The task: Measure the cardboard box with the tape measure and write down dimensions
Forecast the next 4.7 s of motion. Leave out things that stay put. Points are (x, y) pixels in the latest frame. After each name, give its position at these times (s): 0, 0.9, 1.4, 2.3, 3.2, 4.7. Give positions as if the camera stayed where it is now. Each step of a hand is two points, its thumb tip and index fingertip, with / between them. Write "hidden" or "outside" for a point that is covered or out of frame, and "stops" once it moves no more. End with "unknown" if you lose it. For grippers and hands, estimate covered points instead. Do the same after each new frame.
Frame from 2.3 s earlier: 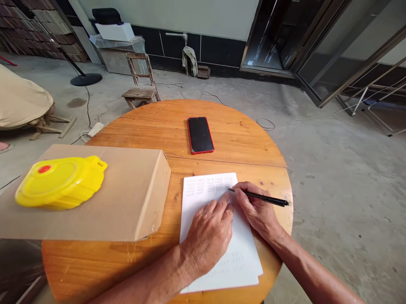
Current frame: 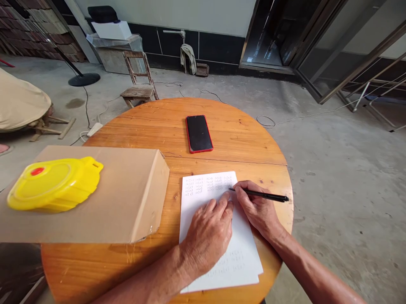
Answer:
black pen: (259, 194) (261, 193) (265, 193) (264, 192) (271, 198) (216, 240)
yellow tape measure: (55, 183) (55, 183) (55, 183) (55, 183) (55, 183) (8, 241)
left hand: (225, 217)/(233, 205) (225, 217)/(233, 203) (226, 217)/(232, 204) (225, 216)/(232, 203) (226, 221)/(233, 206) (204, 296)/(202, 256)
right hand: (238, 188)/(234, 193) (240, 187)/(236, 191) (242, 185)/(240, 192) (242, 187)/(238, 191) (248, 184)/(244, 186) unknown

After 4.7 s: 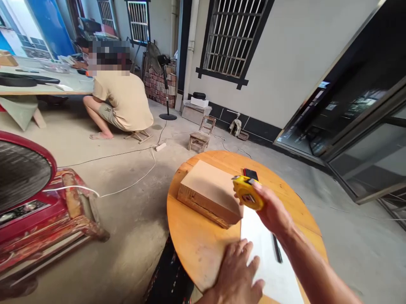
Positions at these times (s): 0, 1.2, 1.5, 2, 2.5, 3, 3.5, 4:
yellow tape measure: (248, 193) outside (311, 286) (282, 244) (294, 245) (308, 247) (325, 256) (314, 242)
brown cardboard box: (211, 193) (211, 193) (217, 200) (214, 219) (228, 226) (223, 223) (224, 226) (229, 225)
left hand: (265, 286)/(261, 262) (196, 198)/(187, 188) (202, 195)/(196, 182) (191, 236)/(182, 219) (192, 209)/(192, 195) (188, 207)/(191, 198) (190, 206)/(185, 194) (194, 212)/(190, 197)
right hand: (250, 185)/(235, 186) outside (319, 267)/(296, 253) (293, 234)/(276, 222) unknown

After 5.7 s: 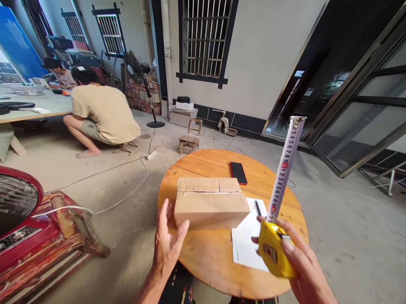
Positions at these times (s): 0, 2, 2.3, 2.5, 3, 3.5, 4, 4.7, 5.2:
black pen: (259, 213) (259, 213) (259, 213) (259, 213) (259, 213) (259, 213) (302, 209) (283, 207) (261, 199)
yellow tape measure: (276, 249) hidden (241, 270) (226, 248) (197, 187) (194, 178) stops
brown cardboard box: (210, 203) (204, 189) stops
left hand: (184, 219)/(167, 200) (163, 198)/(162, 190) (175, 208)/(175, 204) (196, 222)/(197, 220) (192, 212)/(194, 202) (197, 215)/(199, 201) (238, 243)/(243, 230) (248, 248)/(254, 237) (240, 231)/(244, 223)

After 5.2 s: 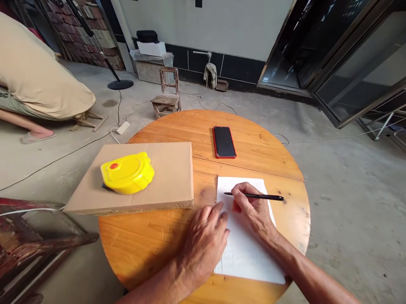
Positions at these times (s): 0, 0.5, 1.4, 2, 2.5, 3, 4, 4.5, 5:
black pen: (254, 196) (246, 200) (246, 198) (254, 202) (253, 202) (253, 198) (246, 198) stops
right hand: (234, 190)/(233, 198) (228, 193)/(227, 199) (231, 190)/(230, 199) (236, 191)/(231, 199) (235, 191)/(232, 200) (233, 191)/(231, 197) (228, 193)/(225, 198) stops

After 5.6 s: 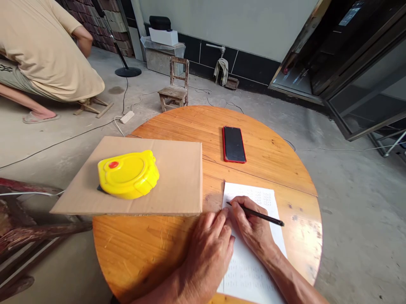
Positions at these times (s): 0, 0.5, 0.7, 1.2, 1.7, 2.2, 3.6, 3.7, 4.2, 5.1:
black pen: (256, 213) (255, 213) (255, 213) (257, 214) (258, 213) (259, 213) (262, 212) (262, 211) (267, 212) (260, 213)
right hand: (235, 203)/(230, 208) (234, 203)/(231, 209) (234, 204)/(231, 209) (235, 203)/(232, 209) (236, 203)/(233, 208) (237, 202)/(233, 208) (239, 201)/(236, 207) (239, 201)/(236, 207) (242, 201)/(239, 207) (238, 203)/(234, 207)

